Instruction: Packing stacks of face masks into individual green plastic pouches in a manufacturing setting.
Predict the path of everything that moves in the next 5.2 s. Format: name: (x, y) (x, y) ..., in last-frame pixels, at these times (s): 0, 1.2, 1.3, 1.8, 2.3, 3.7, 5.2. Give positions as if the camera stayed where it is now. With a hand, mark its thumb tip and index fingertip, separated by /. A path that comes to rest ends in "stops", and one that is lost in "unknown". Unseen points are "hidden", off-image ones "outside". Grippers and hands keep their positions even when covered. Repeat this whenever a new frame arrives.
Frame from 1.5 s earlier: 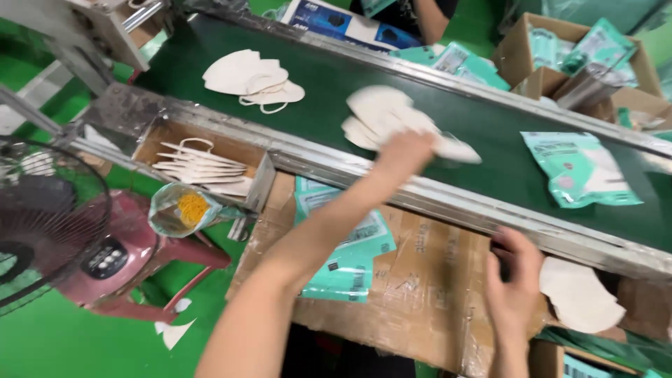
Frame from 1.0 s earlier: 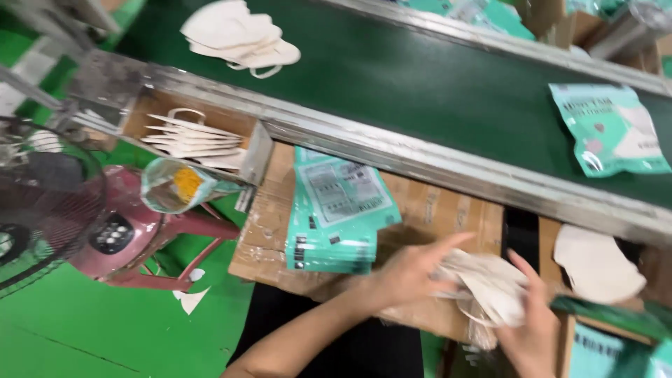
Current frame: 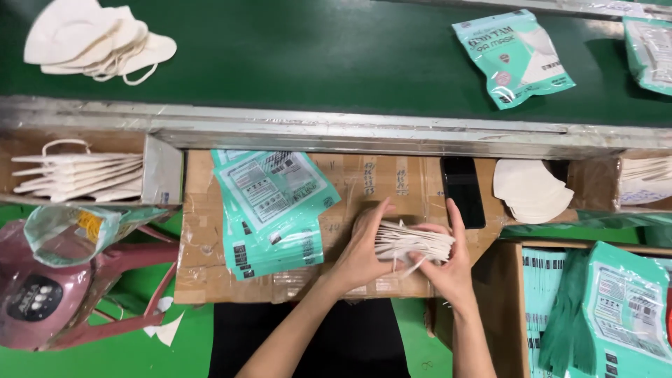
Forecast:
stack of white face masks: (414, 244) (337, 218) (340, 210) (332, 252) (331, 249) (397, 274) hidden
green plastic mask pouch: (276, 192) (277, 189) (276, 185) (282, 198) (317, 195) (427, 237) hidden
left hand: (404, 268)/(389, 198) (300, 219)/(302, 209) (300, 217)/(301, 206) (286, 231)/(286, 222) (292, 249)/(270, 226) (296, 321)/(293, 314) (257, 270)/(230, 233)
right hand: (407, 255)/(450, 200) (357, 203)/(349, 193) (360, 200)/(349, 192) (336, 231)/(337, 223) (346, 225)/(353, 211) (477, 189)/(477, 185) (467, 147)/(468, 142)

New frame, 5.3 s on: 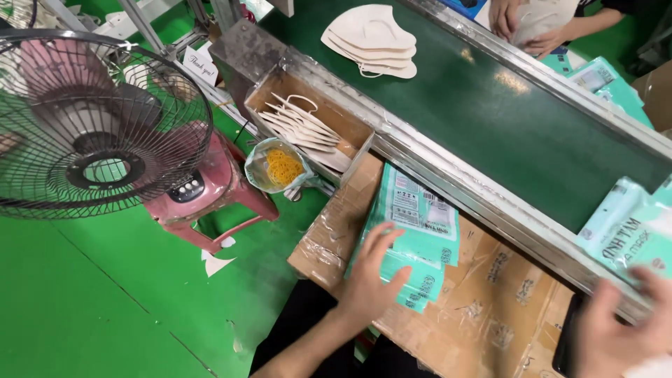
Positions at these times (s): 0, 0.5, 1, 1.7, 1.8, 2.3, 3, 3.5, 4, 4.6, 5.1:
stack of white face masks: (370, 41) (370, 41) (370, 41) (370, 41) (370, 41) (370, 41) (593, 326) (581, 330) (582, 336) (582, 351) (466, 309)
left hand: (408, 269)/(400, 230) (364, 212)/(365, 193) (361, 199)/(362, 186) (379, 193)/(376, 180) (378, 196)/(372, 181) (426, 169)/(422, 117) (571, 344)/(600, 346) (508, 352)/(523, 284) (503, 356)/(515, 291) (488, 335)/(508, 306) (417, 267)/(427, 262)
right hand: (588, 284)/(591, 279) (459, 233)/(456, 225) (454, 253)/(452, 244) (454, 234)/(450, 224) (463, 236)/(449, 224) (493, 269)/(466, 246) (558, 327)/(576, 304) (518, 348)/(577, 326) (503, 345)/(585, 331) (534, 356)/(540, 341) (475, 297)/(478, 285)

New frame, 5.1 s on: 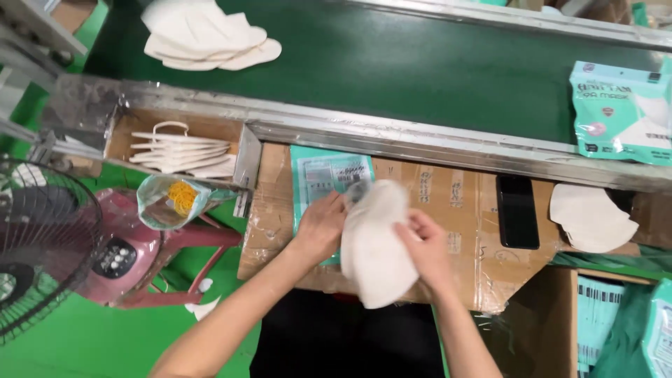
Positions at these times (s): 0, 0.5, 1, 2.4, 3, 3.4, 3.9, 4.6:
stack of white face masks: (378, 244) (389, 229) (410, 222) (442, 243) (452, 271) (467, 285) (418, 118) (443, 104)
green plastic mask pouch: (334, 191) (375, 187) (380, 186) (438, 239) (437, 263) (453, 273) (409, 112) (433, 99)
stack of white face masks: (591, 217) (591, 217) (591, 217) (591, 217) (591, 217) (591, 217) (583, 215) (567, 226)
left hand: (342, 226)/(347, 217) (372, 220)/(375, 210) (389, 228)/(383, 216) (425, 213)/(427, 205) (411, 236)/(410, 226) (442, 262)/(445, 253) (368, 120)/(342, 102) (490, 271)/(483, 231)
right hand: (404, 225)/(404, 213) (395, 222)/(406, 213) (422, 211)/(457, 194) (460, 253)/(469, 239) (492, 244)/(496, 241) (471, 266)/(473, 260) (602, 218)/(650, 242) (579, 243)/(638, 238)

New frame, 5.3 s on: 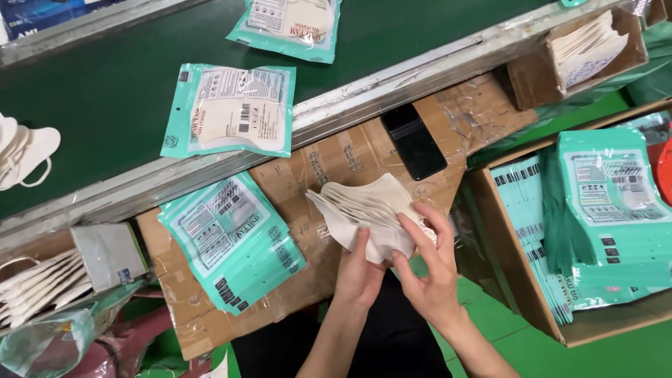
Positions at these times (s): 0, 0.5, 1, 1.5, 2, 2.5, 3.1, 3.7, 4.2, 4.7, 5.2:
green plastic mask pouch: (230, 110) (230, 110) (230, 110) (230, 110) (230, 110) (230, 110) (230, 110) (230, 110) (230, 110) (230, 110) (282, 88)
stack of white face masks: (370, 215) (372, 217) (374, 219) (371, 219) (371, 220) (372, 221) (384, 218) (386, 204) (470, 118) (467, 129) (464, 117)
stack of white face masks: (25, 150) (25, 150) (25, 150) (25, 150) (25, 150) (25, 150) (25, 150) (25, 150) (25, 150) (111, 105) (88, 96)
left hand: (362, 229)/(369, 213) (369, 229)/(368, 213) (372, 231)/(375, 214) (371, 229)/(370, 211) (372, 231)/(373, 215) (374, 232)/(376, 219) (379, 236)/(347, 189) (379, 229)/(347, 193) (331, 245)/(321, 210) (165, 131)/(66, 85) (134, 112)/(119, 71)
right hand: (394, 253)/(401, 219) (406, 251)/(420, 214) (411, 252)/(435, 200) (409, 254)/(414, 222) (405, 257)/(412, 225) (401, 259)/(406, 231) (382, 235)/(417, 179) (408, 207)/(412, 188) (481, 113)/(487, 107) (476, 117)/(489, 114) (329, 153)/(323, 114)

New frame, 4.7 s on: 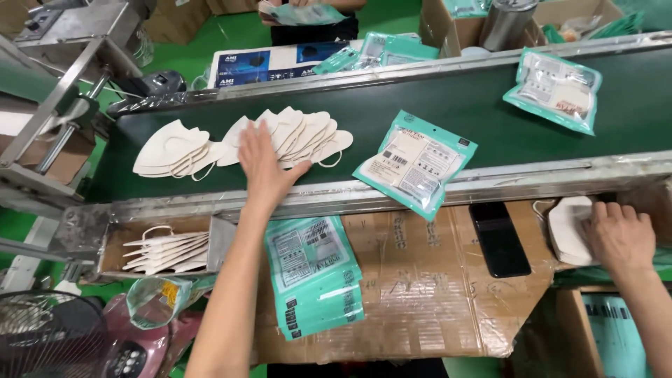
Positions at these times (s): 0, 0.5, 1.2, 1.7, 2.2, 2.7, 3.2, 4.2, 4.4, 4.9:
green plastic mask pouch: (416, 164) (405, 152) (613, 112) stops
stack of white face masks: (573, 230) (573, 217) (573, 217) (573, 217) (573, 217) (565, 215) (585, 219) (602, 224) (580, 213) (590, 216)
stack of white face masks: (286, 139) (268, 129) (463, 283) (460, 298) (446, 297) (438, 301) (439, 299) (439, 287) (437, 289) (433, 275)
left hand: (305, 163)/(262, 120) (286, 145)/(289, 116) (400, 298)/(441, 269) (432, 310)/(420, 264) (422, 306)/(414, 285) (417, 310)/(407, 286) (413, 308)/(405, 284) (425, 303)/(417, 281) (420, 300)/(412, 283) (419, 293)/(411, 276)
right hand: (587, 221)/(605, 222) (429, 213)/(435, 180) (479, 308)/(513, 248) (463, 307)/(471, 253) (544, 232)/(563, 210) (587, 217)/(624, 199) (618, 233)/(629, 211) (522, 258)/(531, 236) (587, 218)/(613, 201) (630, 227)/(638, 217)

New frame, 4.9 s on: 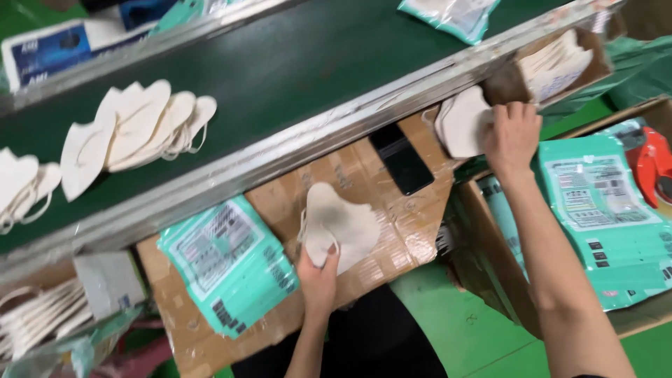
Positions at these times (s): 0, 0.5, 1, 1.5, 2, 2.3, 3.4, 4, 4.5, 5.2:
stack of white face masks: (338, 226) (344, 230) (338, 237) (338, 238) (336, 238) (337, 238) (355, 227) (299, 238) (285, 272) (278, 249)
green plastic mask pouch: (218, 250) (218, 250) (218, 250) (218, 250) (218, 250) (218, 250) (218, 250) (218, 250) (231, 234) (219, 238)
left hand: (336, 246)/(325, 232) (338, 244)/(339, 227) (338, 249)/(343, 234) (342, 252)/(343, 239) (342, 251)/(344, 240) (343, 252)/(345, 240) (351, 240)/(318, 203) (244, 266)/(246, 248) (240, 262)/(236, 257) (248, 276)/(243, 263)
right hand: (495, 123)/(499, 112) (412, 217)/(406, 206) (373, 242)/(376, 225) (373, 232)/(378, 217) (367, 235)/(367, 214) (368, 234)/(367, 214) (364, 245)/(369, 192) (323, 222)/(321, 211) (285, 257)/(291, 241) (294, 252)/(299, 230)

